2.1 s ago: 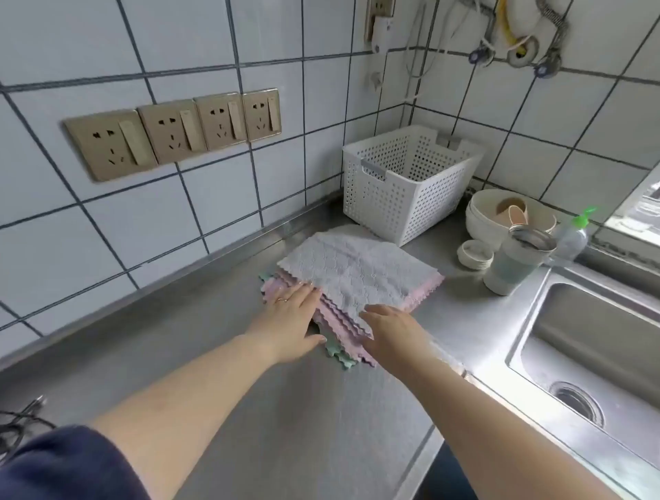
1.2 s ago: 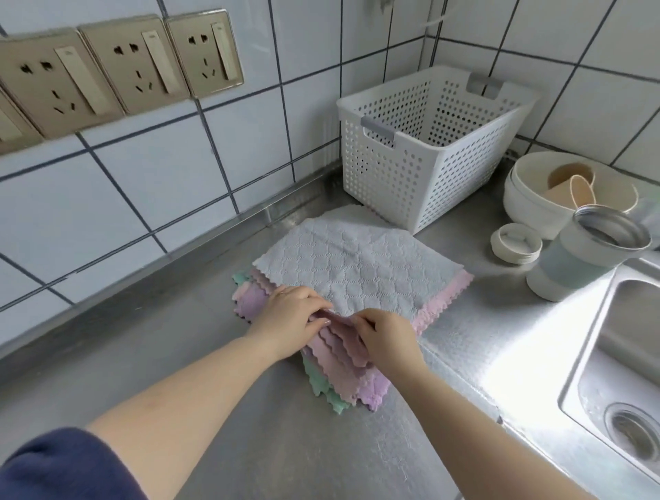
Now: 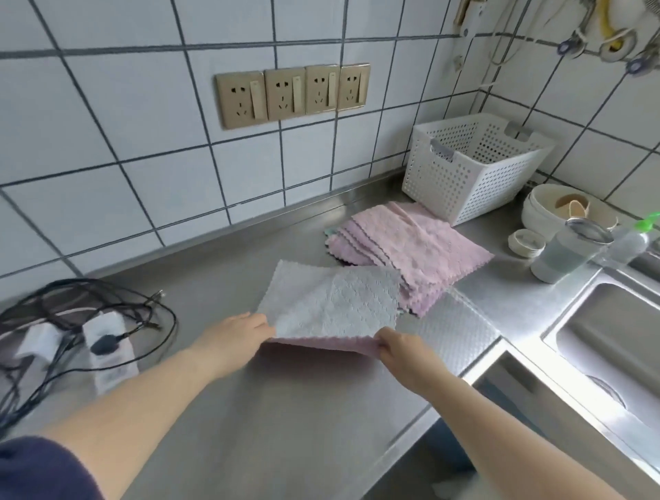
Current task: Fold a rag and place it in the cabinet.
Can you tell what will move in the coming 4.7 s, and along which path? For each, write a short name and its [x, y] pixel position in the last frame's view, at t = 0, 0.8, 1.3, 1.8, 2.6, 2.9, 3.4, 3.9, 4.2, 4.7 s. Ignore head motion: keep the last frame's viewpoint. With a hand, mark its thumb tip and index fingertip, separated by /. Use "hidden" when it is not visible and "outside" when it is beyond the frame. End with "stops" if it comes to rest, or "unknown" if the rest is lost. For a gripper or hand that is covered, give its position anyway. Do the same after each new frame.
purple and grey rag: [330, 307] [299, 417] [305, 395] [308, 385] [309, 380] [307, 382] [309, 382] [304, 391] [307, 409] [304, 412]
left hand: [246, 343]/[262, 340] [218, 416]/[219, 391] [235, 353]/[234, 334] [240, 345]/[240, 325] [284, 374]/[292, 356] [295, 389]/[293, 373] [301, 402]/[302, 380] [290, 427]/[296, 431] [257, 409]/[264, 414] [247, 447]/[263, 451]
right hand: [377, 338]/[378, 347] [379, 421]/[378, 417] [381, 367]/[384, 353] [382, 359]/[383, 345] [338, 373]/[336, 350] [308, 392]/[313, 374] [321, 378]/[318, 363] [326, 362]/[311, 363] [346, 397]/[331, 395] [350, 457]/[341, 454]

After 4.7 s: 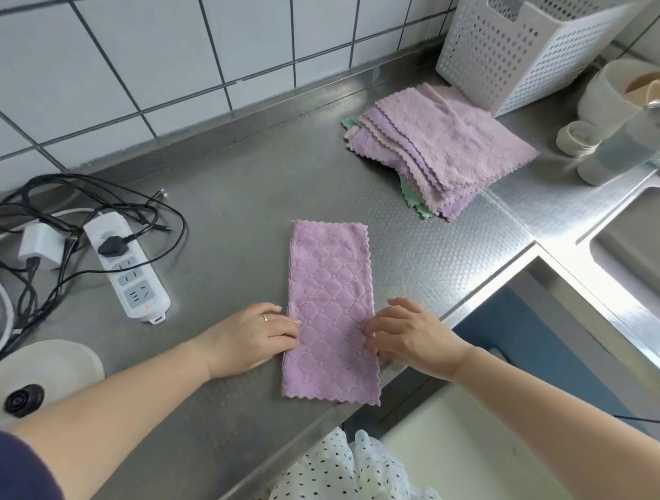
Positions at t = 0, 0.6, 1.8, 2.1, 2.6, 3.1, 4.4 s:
purple and grey rag: [331, 311] [332, 277] [333, 258] [335, 254] [326, 263] [324, 261] [425, 495]
left hand: [277, 341]/[293, 344] [291, 321]/[302, 301] [305, 260]/[305, 236] [307, 248]/[303, 232] [317, 260]/[310, 248] [294, 257]/[282, 238] [415, 489]/[410, 438]
right hand: [377, 350]/[368, 347] [378, 292]/[371, 288] [367, 259]/[357, 240] [369, 241]/[363, 224] [331, 261]/[337, 242] [330, 256]/[340, 233] [457, 499]/[452, 485]

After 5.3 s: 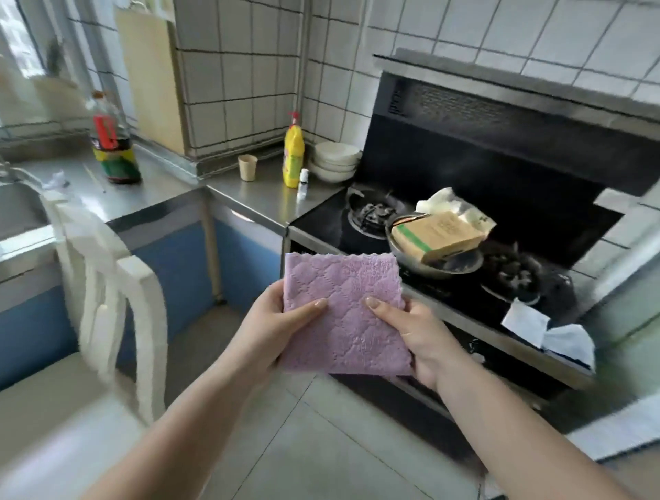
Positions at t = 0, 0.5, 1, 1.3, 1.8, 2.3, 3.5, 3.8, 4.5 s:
purple and grey rag: [344, 314] [538, 146] outside outside outside outside outside outside outside
left hand: [329, 303]/[323, 284] [535, 128]/[518, 117] outside outside outside outside outside outside outside
right hand: [362, 304]/[361, 297] [560, 140]/[565, 132] outside outside outside outside outside outside outside

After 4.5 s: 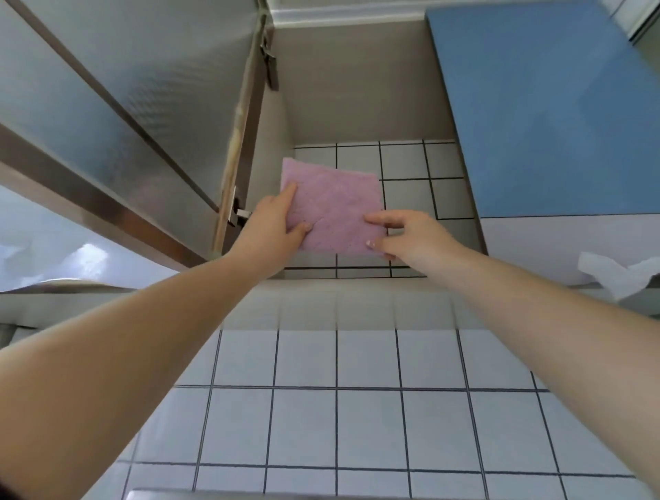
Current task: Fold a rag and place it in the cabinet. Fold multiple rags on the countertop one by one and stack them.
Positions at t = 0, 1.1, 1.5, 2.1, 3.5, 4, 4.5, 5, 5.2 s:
purple and grey rag: [332, 208] [339, 272] hidden hidden hidden hidden hidden hidden hidden
left hand: [310, 219]/[291, 174] [332, 256]/[316, 280] [334, 253]/[314, 276] [293, 320]/[287, 307] unknown
right hand: [366, 242]/[361, 214] [344, 258]/[367, 279] [347, 258]/[348, 270] [324, 314]/[328, 283] unknown

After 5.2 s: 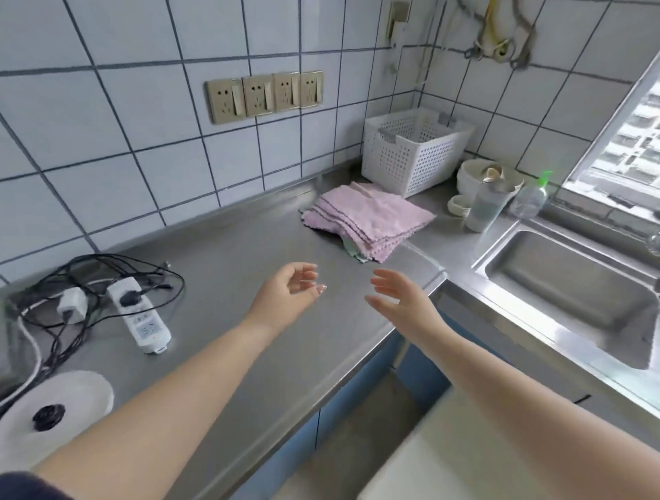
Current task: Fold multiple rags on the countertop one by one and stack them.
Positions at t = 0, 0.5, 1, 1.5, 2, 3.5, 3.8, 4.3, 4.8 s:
pink and green rag: [375, 214] [375, 214] [373, 204] [376, 197] [358, 202] [276, 250] [292, 263] [308, 281] [362, 321]
left hand: [321, 288]/[316, 271] [338, 223]/[337, 214] [344, 211]/[352, 206] [327, 197]/[338, 197] [304, 206]/[313, 206] [242, 278]/[245, 278] [261, 304]/[267, 303] [271, 307]/[272, 312] [324, 342]/[323, 341]
right hand: [363, 296]/[371, 270] [370, 229]/[374, 221] [362, 229]/[362, 227] [384, 207]/[380, 208] [398, 211]/[389, 207] [331, 237]/[332, 235] [331, 252]/[334, 251] [331, 256]/[335, 260] [380, 285]/[382, 285]

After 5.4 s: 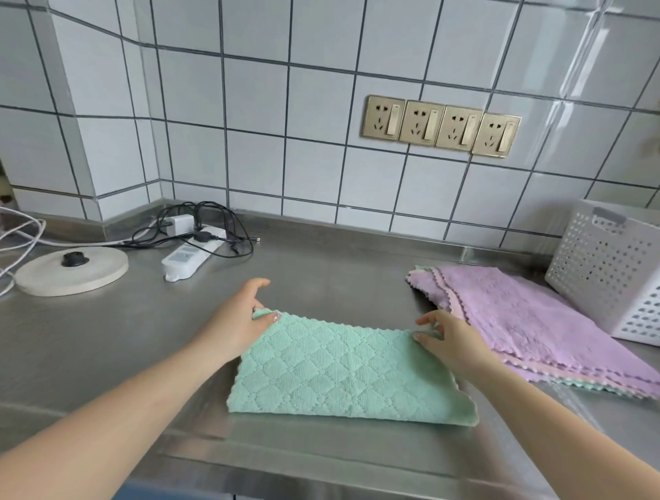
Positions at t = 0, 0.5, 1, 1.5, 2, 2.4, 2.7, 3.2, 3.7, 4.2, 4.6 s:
pink and green rag: [351, 369] [352, 372] [351, 371] [351, 383] [338, 429] [341, 436] [338, 416] [337, 355] [333, 353] [337, 352] [330, 353]
left hand: [279, 311]/[270, 278] [319, 327]/[327, 307] [342, 366]/[344, 337] [328, 431]/[338, 432] [282, 394]/[299, 389] [249, 493]/[318, 430] [284, 451]/[321, 428] [300, 345]/[299, 307] [318, 351]/[303, 315] [308, 326]/[301, 293] [321, 343]/[318, 318]
right hand: [413, 332]/[417, 321] [377, 329]/[371, 311] [375, 364]/[384, 334] [382, 359]/[353, 356] [374, 420]/[360, 412] outside/[376, 437] [388, 464]/[375, 437] [355, 330]/[375, 315] [355, 340]/[352, 324] [371, 322]/[367, 309] [331, 345]/[332, 321]

